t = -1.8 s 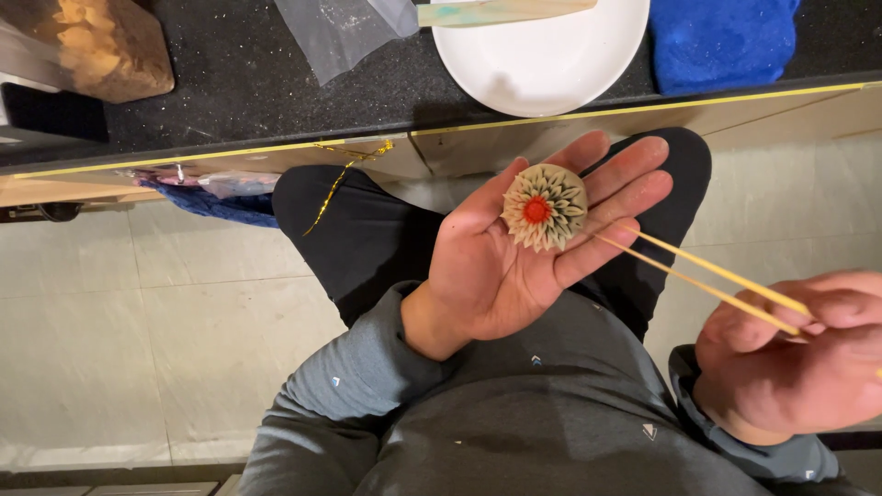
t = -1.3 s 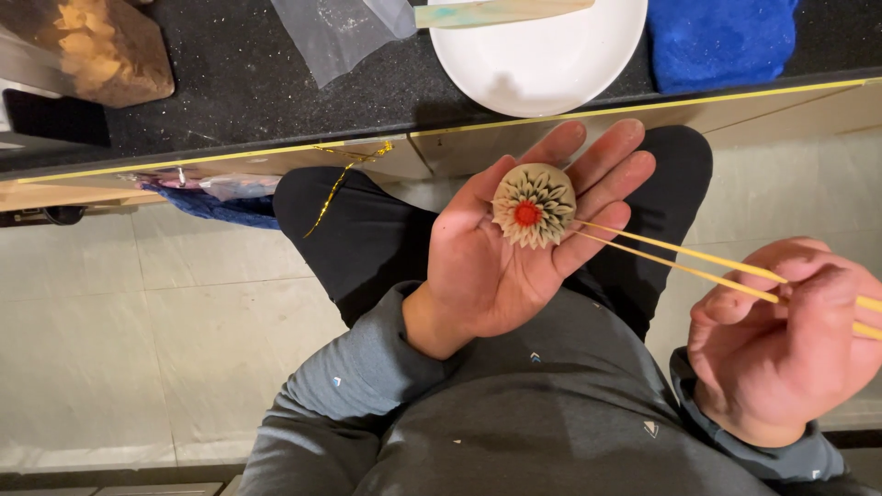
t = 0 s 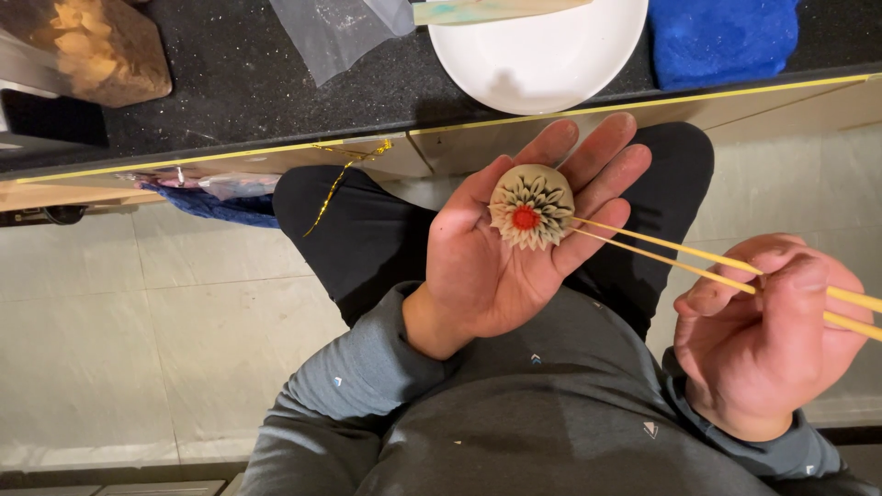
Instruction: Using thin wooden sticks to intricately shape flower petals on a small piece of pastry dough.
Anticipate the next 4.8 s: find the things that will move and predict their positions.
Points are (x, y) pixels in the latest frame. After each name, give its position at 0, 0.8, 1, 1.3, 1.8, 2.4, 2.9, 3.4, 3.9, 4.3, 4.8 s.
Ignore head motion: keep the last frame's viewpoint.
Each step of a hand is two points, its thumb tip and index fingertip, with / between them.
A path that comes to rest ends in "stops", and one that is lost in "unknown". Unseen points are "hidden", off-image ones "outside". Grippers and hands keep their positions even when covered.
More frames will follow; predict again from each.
flower-shaped pastry with red center: (532, 207) (534, 211) (534, 212) (534, 211) (537, 211) (537, 204) (535, 202) (535, 203) (538, 200) (535, 191) (529, 170)
pair of thin wooden sticks: (733, 273) (732, 274) (733, 276) (735, 279) (740, 281) (738, 279) (738, 279) (736, 279) (741, 275) (776, 228) (784, 131)
left hand: (514, 156)/(571, 130) (517, 159)/(581, 134) (517, 160)/(582, 135) (518, 160)/(583, 135) (520, 159)/(583, 134) (520, 155)/(584, 128) (519, 155)/(582, 128) (519, 154)/(583, 127) (519, 152)/(585, 125) (505, 151)/(568, 120) (495, 149)/(544, 104)
right hand: (805, 266)/(762, 258) (806, 265)/(759, 259) (802, 272)/(762, 269) (813, 274)/(766, 272) (817, 279)/(759, 306) (815, 281)/(772, 301) (824, 282)/(784, 281) (824, 282)/(784, 281) (819, 275)/(783, 285) outside/(838, 223) (798, 112)/(787, 118)

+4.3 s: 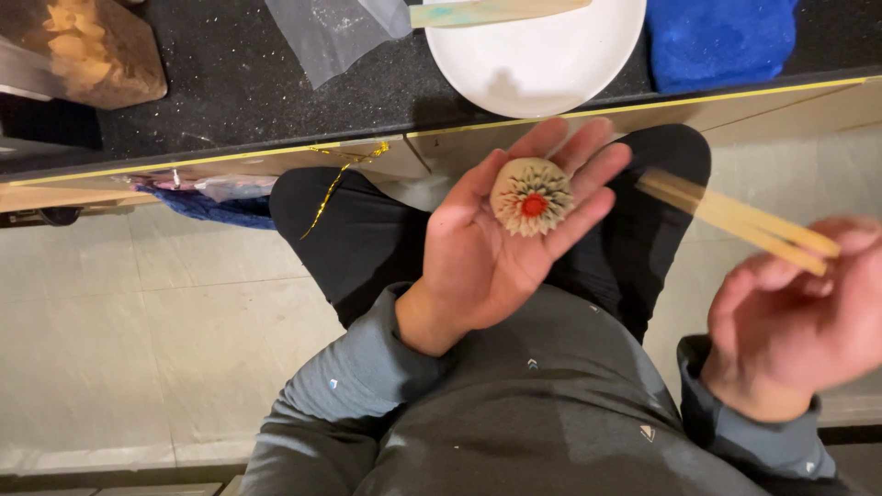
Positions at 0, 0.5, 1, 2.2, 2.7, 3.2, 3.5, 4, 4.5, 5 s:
flower-shaped pastry with red center: (532, 196) (526, 174) (543, 182) (560, 223) (560, 224) (558, 223) (554, 220) (544, 215) stops
pair of thin wooden sticks: (772, 231) (779, 134) (736, 139) (763, 312) (759, 312) (757, 311) (759, 309) (772, 289) (759, 281) (754, 283)
left hand: (502, 155)/(565, 125) (492, 152)/(541, 108) (510, 148)/(576, 115) (532, 169)/(624, 151) (532, 171)/(622, 150) (530, 170)/(619, 150) (526, 169)/(616, 145) (509, 166)/(587, 128) (508, 169)/(582, 130) (508, 172)/(582, 133)
right hand: (878, 250)/(833, 227) (794, 115)/(783, 120) (728, 131)/(726, 122) (772, 308)/(808, 324) (773, 309)/outside (779, 292)/(860, 327) (770, 293)/(808, 307) (877, 284)/(833, 282) (871, 279)/(815, 275) (847, 272)/(814, 277)

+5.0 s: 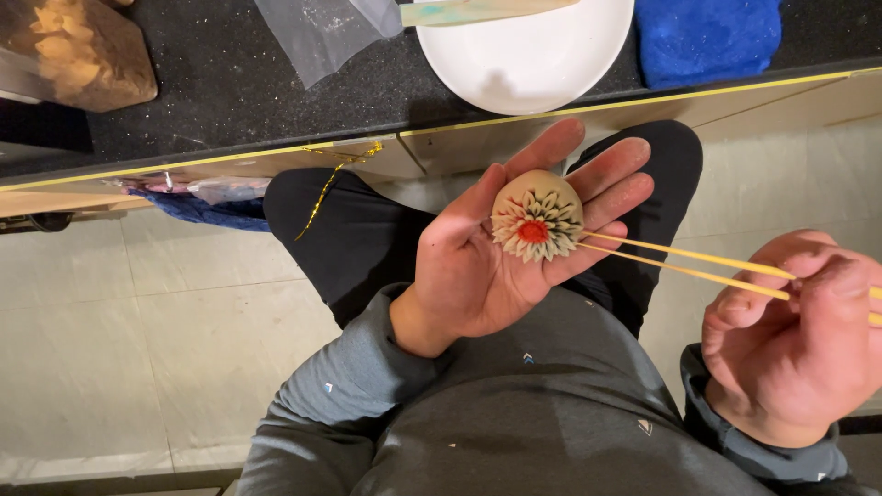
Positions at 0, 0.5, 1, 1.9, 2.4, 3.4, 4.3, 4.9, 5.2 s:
flower-shaped pastry with red center: (536, 216) (538, 220) (539, 222) (541, 225) (541, 222) (539, 217) (517, 178) (538, 184) (537, 186)
pair of thin wooden sticks: (747, 276) (745, 274) (746, 276) (753, 282) (754, 285) (755, 285) (770, 121) (705, 145) (809, 231)
left hand: (501, 168)/(574, 128) (504, 170)/(577, 133) (507, 173)/(579, 137) (510, 176)/(588, 140) (507, 173)/(585, 139) (503, 170)/(579, 133) (489, 170)/(530, 110) (504, 170)/(554, 123) (503, 154)/(571, 124)
right hand: (838, 262)/(806, 268) (838, 266)/(809, 264) (831, 262)/(809, 267) (824, 270)/(802, 279) (762, 263)/(795, 296) (855, 285)/(807, 290) (792, 100)/(773, 101) (691, 140)/(692, 125) (813, 192)/(775, 210)

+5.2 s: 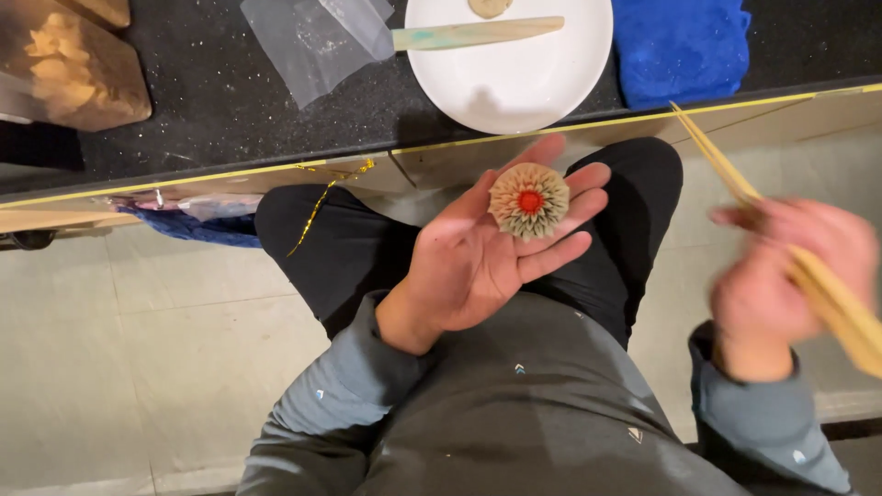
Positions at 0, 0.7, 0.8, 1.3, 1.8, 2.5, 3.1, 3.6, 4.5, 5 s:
flower-shaped pastry with red center: (528, 201) (543, 233) (543, 234) (541, 236) (538, 235) (532, 231) (535, 238) stops
pair of thin wooden sticks: (783, 241) (741, 328) (743, 331) (733, 327) (730, 325) (749, 312) (735, 298) stops
left hand: (495, 171)/(559, 143) (517, 209)/(590, 171) (513, 208)/(590, 172) (509, 211)/(585, 173) (511, 205)/(585, 170) (505, 207)/(575, 161) (503, 227)/(569, 162) (505, 224)/(571, 161) (501, 217)/(567, 161) (500, 218)/(566, 162)
right hand: (785, 205)/(751, 222) (733, 314)/(801, 343) (746, 327)/(818, 334) (710, 322)/(798, 337) (708, 322)/(788, 334) (758, 291)/(766, 329) (820, 293)/(791, 294) (822, 295)/(786, 292) (811, 293)/(774, 298) (794, 296)/(773, 299)

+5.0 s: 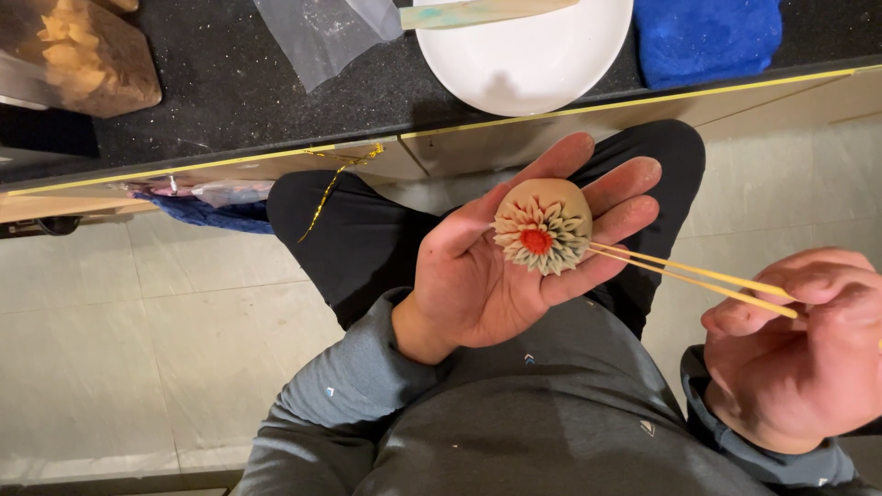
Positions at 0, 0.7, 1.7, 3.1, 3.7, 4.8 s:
flower-shaped pastry with red center: (543, 226) (545, 228) (543, 222) (530, 191) (551, 219) (544, 218)
pair of thin wooden sticks: (755, 293) (759, 298) (761, 292) (802, 221) (762, 310) (750, 302)
left hand: (508, 205)/(581, 144) (504, 204)/(583, 146) (503, 204)/(577, 140) (504, 231)/(561, 139) (515, 212)/(592, 163) (512, 213)/(589, 163)
right hand: (827, 289)/(804, 291) (777, 273)/(806, 304) (810, 307)/(820, 300) (821, 190)/(796, 199) (783, 299)/(828, 307) (767, 298)/(830, 286)

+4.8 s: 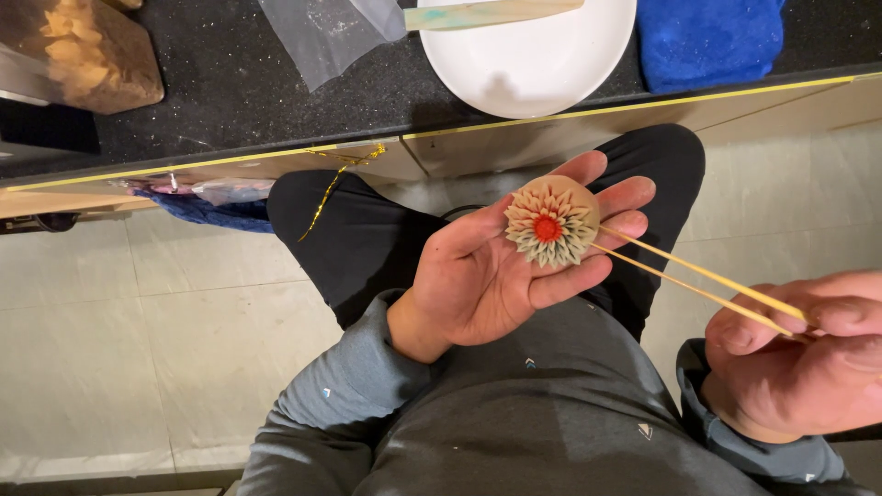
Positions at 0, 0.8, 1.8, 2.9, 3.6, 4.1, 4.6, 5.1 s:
pair of thin wooden sticks: (755, 306) (771, 299) (768, 288) (760, 285) stops
right hand: (772, 303)/(835, 291) (844, 303)/(837, 288) (866, 279)/(843, 281) (858, 272)/(824, 275) (773, 279)/(796, 287) (827, 271)/(801, 285) (827, 272)/(803, 283) (836, 273)/(796, 298)

